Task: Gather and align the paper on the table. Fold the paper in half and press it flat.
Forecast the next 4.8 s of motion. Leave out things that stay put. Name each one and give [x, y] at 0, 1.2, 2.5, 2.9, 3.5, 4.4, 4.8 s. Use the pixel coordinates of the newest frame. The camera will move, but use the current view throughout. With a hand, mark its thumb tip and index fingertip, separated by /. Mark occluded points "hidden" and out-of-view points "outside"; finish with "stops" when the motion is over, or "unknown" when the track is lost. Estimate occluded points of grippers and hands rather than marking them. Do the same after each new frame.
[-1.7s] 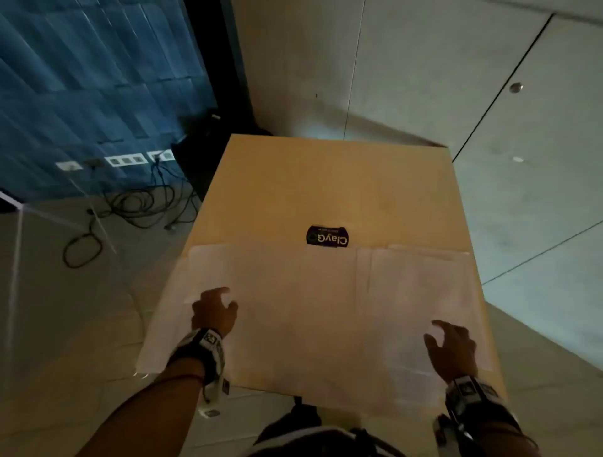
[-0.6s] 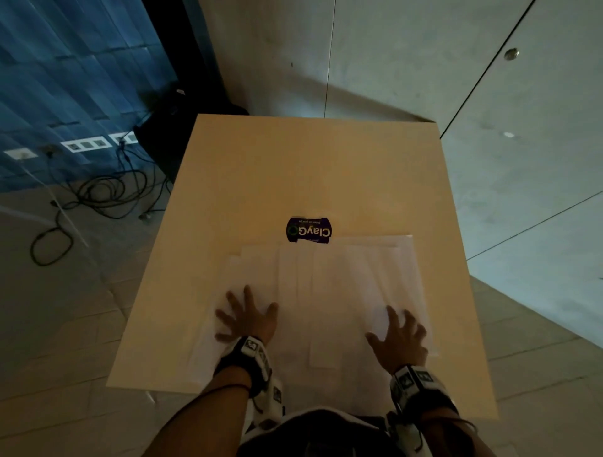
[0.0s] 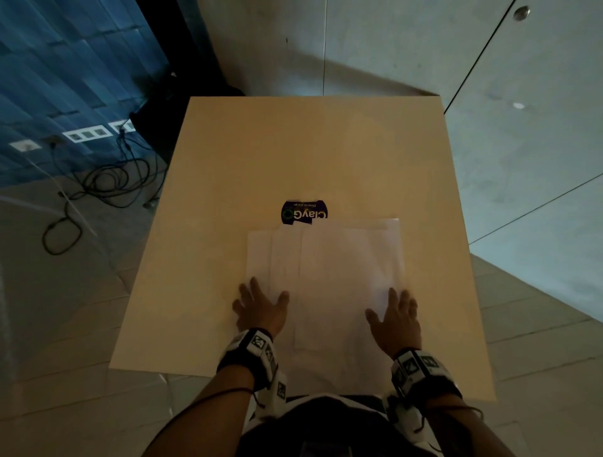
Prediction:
stack of white paper sheets: [326, 306] [337, 301] [340, 300] [342, 294] [342, 294] [339, 295] [338, 279]
left hand: [285, 291]/[251, 279] [297, 265]/[279, 257] [292, 285]/[271, 275] [309, 267]/[291, 258] [310, 278]/[289, 267] [307, 280]/[295, 269] [306, 279]/[277, 259]
right hand: [369, 308]/[395, 288] [373, 276]/[389, 275] [379, 281]/[398, 280] [372, 261]/[389, 268] [360, 270]/[389, 274] [347, 279]/[365, 276] [362, 279]/[358, 263]

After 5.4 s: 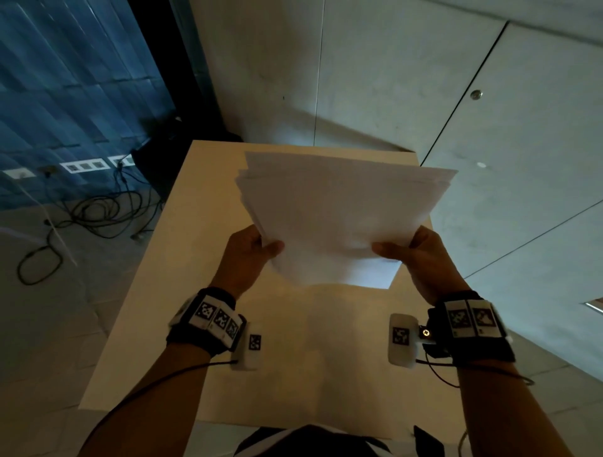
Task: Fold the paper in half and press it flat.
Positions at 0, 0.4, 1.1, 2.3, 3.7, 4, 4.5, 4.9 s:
stack of white paper sheets: [337, 222] [322, 254] [326, 252] [328, 251] [331, 249] [327, 250] [324, 254] [329, 257]
left hand: [281, 245]/[280, 227] [280, 253]/[276, 238] [294, 248]/[272, 221] [269, 211]/[277, 215] [311, 247]/[269, 211] [289, 254]/[279, 234] [281, 260]/[278, 246] [282, 267]/[282, 256]
right hand: [376, 249]/[376, 223] [360, 260]/[363, 243] [357, 248]/[377, 231] [387, 218]/[378, 227] [353, 246]/[378, 233] [367, 258]/[368, 249] [367, 268]/[364, 263] [369, 276]/[364, 269]

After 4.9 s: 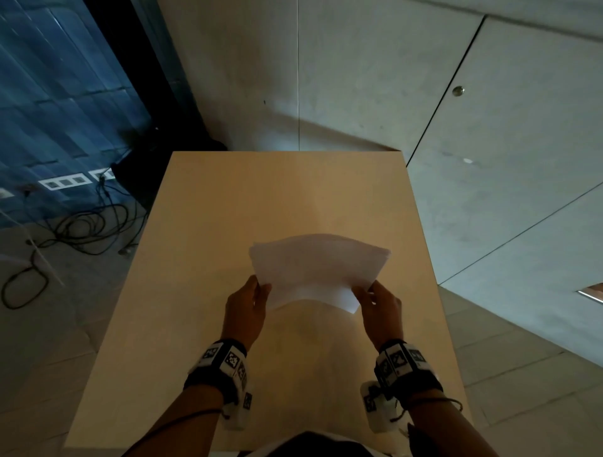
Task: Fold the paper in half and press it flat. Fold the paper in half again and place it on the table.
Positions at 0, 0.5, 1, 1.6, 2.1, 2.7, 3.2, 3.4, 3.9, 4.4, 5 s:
stack of white paper sheets: [318, 270] [324, 265] [308, 280] [311, 280] [305, 281] [309, 286] [310, 287] [312, 288] [319, 285] [330, 286] [313, 299]
left hand: [269, 284]/[269, 272] [266, 272]/[266, 261] [279, 265]/[295, 252] [241, 259]/[242, 252] [247, 282]/[246, 272] [239, 269]/[248, 267] [234, 265]/[250, 269] [253, 280]/[247, 266] [263, 269]/[261, 258] [324, 244]/[326, 235] [255, 266]/[257, 256]
right hand: [359, 287]/[355, 280] [357, 290]/[355, 279] [364, 271]/[374, 239] [371, 268]/[367, 266] [360, 283]/[357, 279] [374, 272]/[370, 266] [379, 269]/[369, 275] [379, 266]/[369, 276] [387, 256]/[405, 246] [350, 272]/[348, 275] [343, 278]/[338, 273]

